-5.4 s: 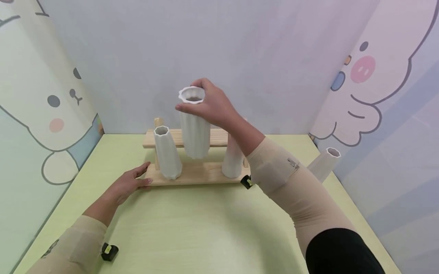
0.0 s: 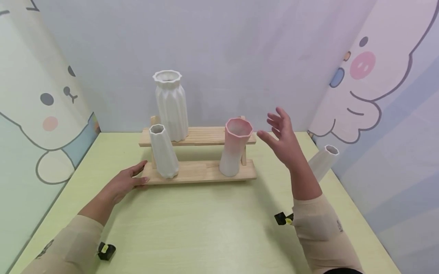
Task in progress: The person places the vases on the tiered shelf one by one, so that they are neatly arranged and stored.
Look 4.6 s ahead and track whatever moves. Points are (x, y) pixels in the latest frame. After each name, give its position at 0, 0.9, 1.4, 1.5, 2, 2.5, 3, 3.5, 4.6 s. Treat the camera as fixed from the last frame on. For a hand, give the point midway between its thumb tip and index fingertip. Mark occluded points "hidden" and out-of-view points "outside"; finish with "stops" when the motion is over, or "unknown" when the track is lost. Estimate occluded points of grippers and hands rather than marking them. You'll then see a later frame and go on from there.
slim white tapered vase: (321, 164) (321, 164) (321, 164) (321, 164) (319, 167) (318, 168) (316, 167) (311, 164) (291, 136)
right hand: (269, 119) (321, 130) (344, 136) (340, 139) (322, 148) (322, 150) (320, 148) (313, 146) (291, 111)

